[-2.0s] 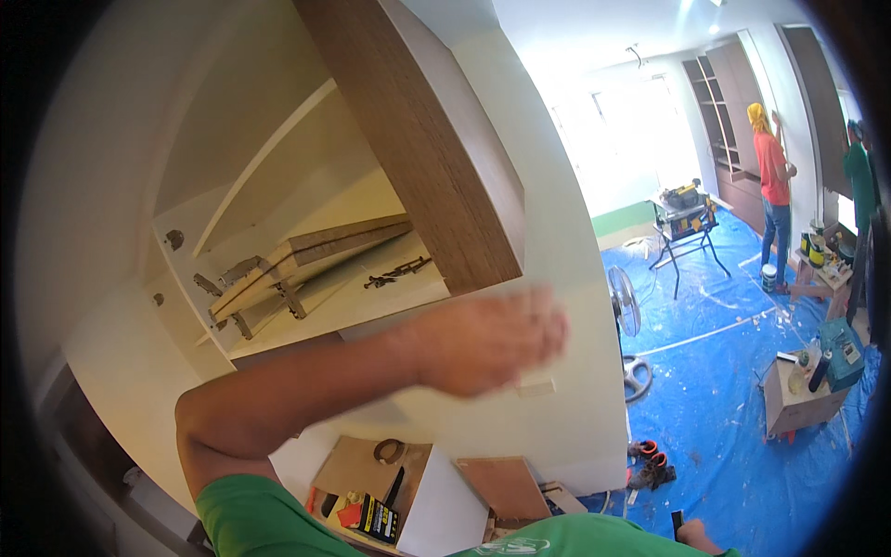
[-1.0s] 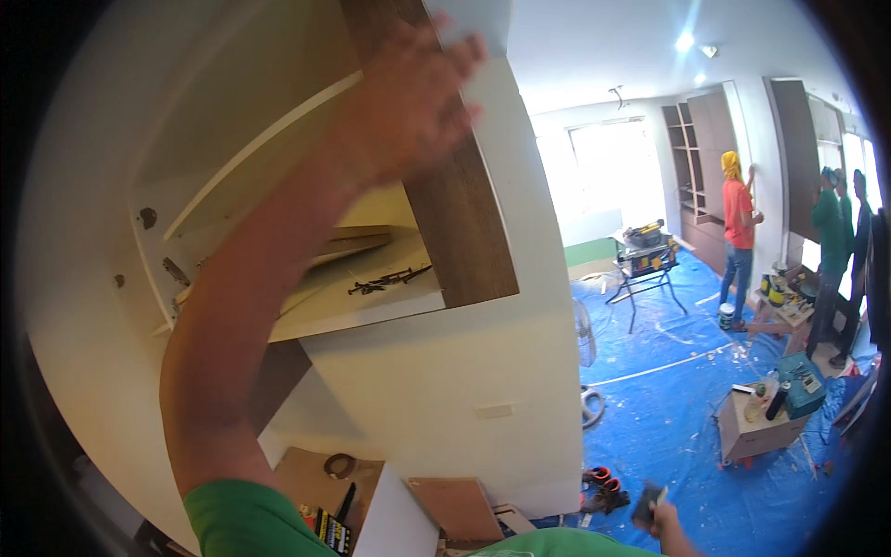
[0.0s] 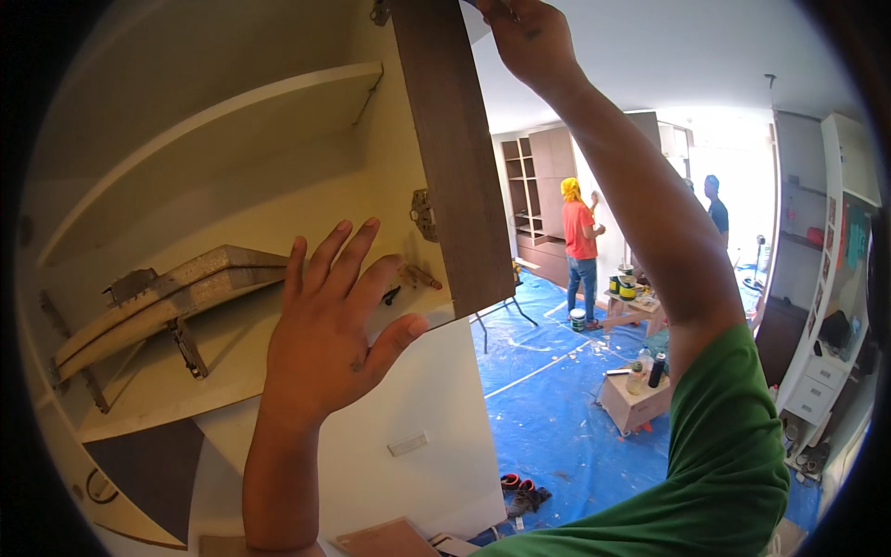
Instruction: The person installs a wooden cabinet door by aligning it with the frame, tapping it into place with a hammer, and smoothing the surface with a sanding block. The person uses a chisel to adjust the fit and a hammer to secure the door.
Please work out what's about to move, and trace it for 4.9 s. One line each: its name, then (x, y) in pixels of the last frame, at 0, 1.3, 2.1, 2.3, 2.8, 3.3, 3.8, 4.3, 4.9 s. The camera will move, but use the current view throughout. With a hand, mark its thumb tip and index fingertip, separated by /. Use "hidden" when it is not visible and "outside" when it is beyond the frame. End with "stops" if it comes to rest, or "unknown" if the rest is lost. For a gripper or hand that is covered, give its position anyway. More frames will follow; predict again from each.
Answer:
black sandpaper sanding block: hidden (492, 87) (538, 369) (566, 306) (535, 311) (504, 318) (544, 387) (561, 377) (529, 338)
left hand: (428, 325)/(385, 266) (435, 336)/(401, 260) (419, 322)/(401, 252) (413, 319)/(397, 252) (404, 323)/(388, 255) (402, 317)/(390, 249) (406, 323)/(391, 256) (508, 301)/(526, 254) (485, 293)/(502, 253)
right hand: (484, 6)/outside (485, 95)/(479, 68) (527, 380)/(527, 350) (549, 334)/(540, 310) (529, 320)/(509, 320) (493, 318)/(486, 323) (550, 387)/(532, 395) (581, 368)/(554, 356) (547, 332)/(511, 317)

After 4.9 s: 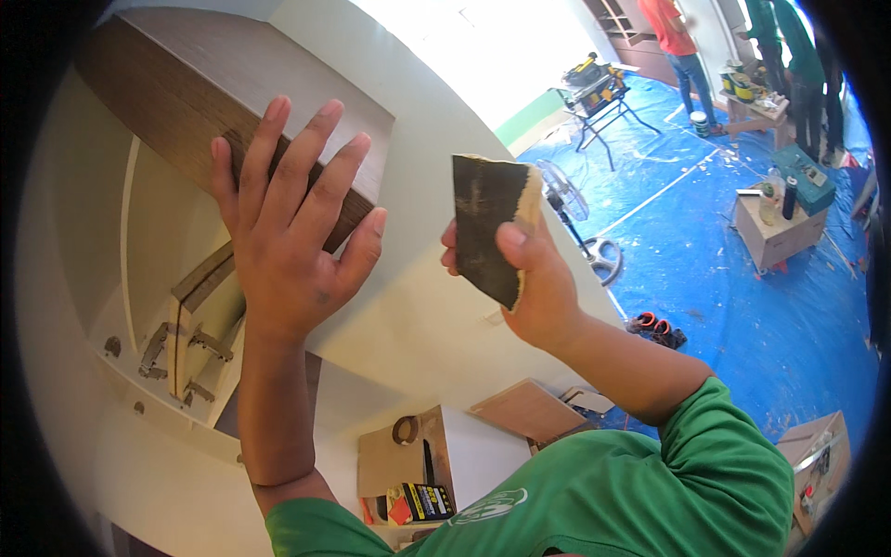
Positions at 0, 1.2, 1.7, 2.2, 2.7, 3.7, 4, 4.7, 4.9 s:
black sandpaper sanding block: (493, 227) (474, 230) (453, 227) (418, 222) (369, 256) (371, 240) (377, 227) (346, 248) (434, 295)
left hand: (363, 206)/(358, 139) (344, 227)/(356, 155) (217, 288)/(203, 244) (228, 303)/(211, 252) (233, 302)/(218, 252) unknown
right hand: (506, 219)/(471, 194) (482, 238)/(457, 229) (460, 228)/(441, 203) (415, 232)/(410, 205) (355, 261)/(377, 226) (351, 246)/(369, 241) (361, 244)/(368, 234) (356, 277)/(363, 271) (432, 331)/(444, 323)

